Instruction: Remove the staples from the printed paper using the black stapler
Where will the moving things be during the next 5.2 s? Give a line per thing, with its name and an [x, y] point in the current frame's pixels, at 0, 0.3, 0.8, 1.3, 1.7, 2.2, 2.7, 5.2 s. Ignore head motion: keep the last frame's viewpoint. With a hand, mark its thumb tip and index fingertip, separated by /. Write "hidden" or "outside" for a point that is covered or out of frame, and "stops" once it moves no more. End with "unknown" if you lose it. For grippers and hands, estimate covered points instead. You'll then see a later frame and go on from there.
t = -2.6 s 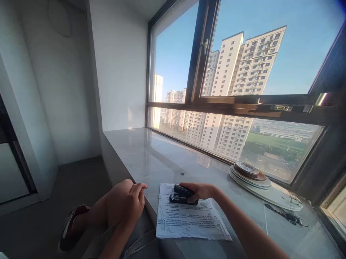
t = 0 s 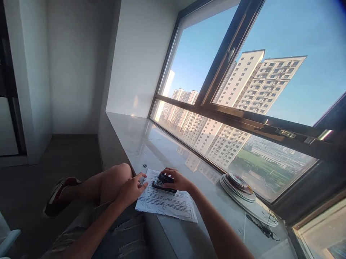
black stapler: [165, 182] [187, 179] [200, 191] [199, 191] [192, 190] [187, 188] stops
printed paper sheets: [166, 197] [165, 195] [165, 193] [166, 193] [165, 191] [163, 190] stops
right hand: [163, 185]/[161, 178] [185, 179]/[187, 178] [202, 193]/[195, 188] [195, 193]/[189, 189] [181, 177]/[185, 187] [179, 174]/[183, 186] [178, 174]/[184, 186] [183, 181]/[181, 183]

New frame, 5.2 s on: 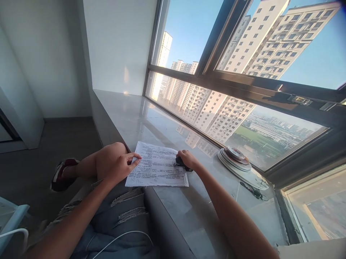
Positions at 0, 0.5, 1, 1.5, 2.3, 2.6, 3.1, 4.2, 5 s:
black stapler: [183, 163] [182, 163] [181, 163] [180, 163] [178, 161] [178, 162] [187, 164] [197, 163] [162, 163]
printed paper sheets: [157, 165] [157, 166] [158, 166] [157, 166] [158, 167] [156, 168] [156, 169] [161, 168] [163, 171]

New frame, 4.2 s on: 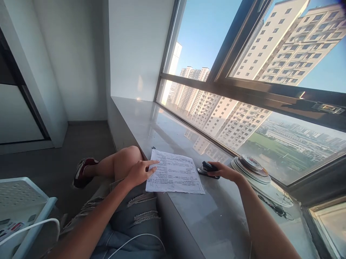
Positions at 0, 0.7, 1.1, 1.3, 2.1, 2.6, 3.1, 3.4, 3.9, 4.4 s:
black stapler: [209, 170] [173, 168] [176, 169] [175, 168] [170, 163] [176, 161] [178, 165] stops
printed paper sheets: [174, 173] [182, 176] stops
small strip of staples: hidden hidden hidden hidden hidden [155, 154] [168, 168] [173, 172] [179, 152] [175, 149]
left hand: [157, 168]/[160, 162] [157, 167]/[160, 162] [157, 165]/[156, 160] [160, 160]/[162, 153] [152, 153]/[156, 151] [152, 155]/[152, 153] [174, 170]/[166, 168] [179, 172]/[169, 173] [152, 148]/[156, 145] [150, 144]/[153, 144]
right hand: [207, 174]/[205, 169] [174, 170]/[173, 167] [188, 171]/[178, 165] [190, 173]/[177, 164] [178, 168]/[171, 160] [178, 165]/[176, 162] [185, 171]/[179, 158] [178, 182]/[173, 174] [179, 152]/[179, 151] [183, 155]/[178, 153]

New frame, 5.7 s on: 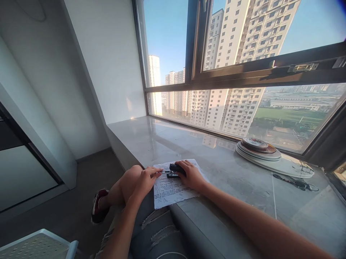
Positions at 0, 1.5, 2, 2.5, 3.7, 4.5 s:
black stapler: [177, 170] [156, 189] [156, 189] [156, 189] [196, 171] [208, 173]
printed paper sheets: [177, 184] [177, 184] [162, 187] [175, 192] [171, 187] [181, 181]
left hand: [161, 173]/[164, 170] [141, 166]/[147, 167] unknown
right hand: [178, 172]/[174, 165] [181, 166]/[176, 155] [159, 168]/[155, 159] [170, 168]/[167, 157] [209, 169]/[203, 159] [208, 166]/[205, 169]

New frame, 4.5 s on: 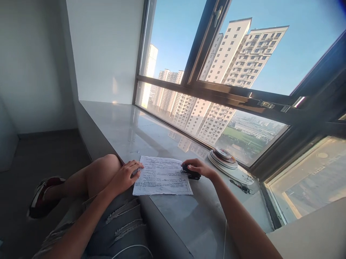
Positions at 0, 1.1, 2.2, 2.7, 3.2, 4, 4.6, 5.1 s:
black stapler: [191, 171] [179, 169] [195, 168] [193, 155] [157, 172] [160, 173] stops
right hand: [186, 166]/[182, 168] [174, 164]/[179, 173] [189, 169]/[195, 165] [190, 153]/[190, 149] [152, 169]/[151, 160] [166, 161]/[161, 168] [168, 163]/[168, 169] [167, 164]/[164, 169]

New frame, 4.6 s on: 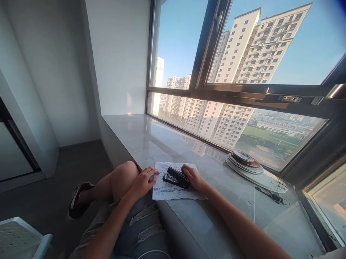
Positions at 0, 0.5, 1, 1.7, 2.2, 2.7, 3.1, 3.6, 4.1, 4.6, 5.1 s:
black stapler: [177, 178] [177, 179] [167, 176] [173, 175] [174, 174] [174, 174] [174, 174] [174, 174] [174, 174] [177, 175] [178, 175]
small strip of staples: hidden hidden hidden [147, 172] [163, 175] [166, 173] [189, 157] [187, 163] stops
small strip of staples: hidden hidden hidden [154, 159] [154, 159] [154, 159] [154, 159] [154, 159] [153, 160] [153, 164] [156, 166]
left hand: [156, 177]/[162, 174] [156, 177]/[160, 171] [151, 167]/[154, 163] [155, 168]/[151, 166] [169, 172]/[166, 171] [172, 174]/[169, 174] [152, 162]/[155, 160] [152, 164]/[156, 162] [153, 161]/[156, 160] [154, 164]/[155, 165] [157, 167]/[159, 164]
right hand: [183, 168]/[184, 175] [183, 169]/[180, 174] [178, 181]/[166, 177] [171, 177]/[172, 168] [167, 184]/[163, 185] [169, 183]/[165, 182] [190, 160]/[189, 162] [190, 163]/[188, 163] [191, 163]/[188, 164] [182, 179]/[176, 174] [180, 177]/[178, 178]

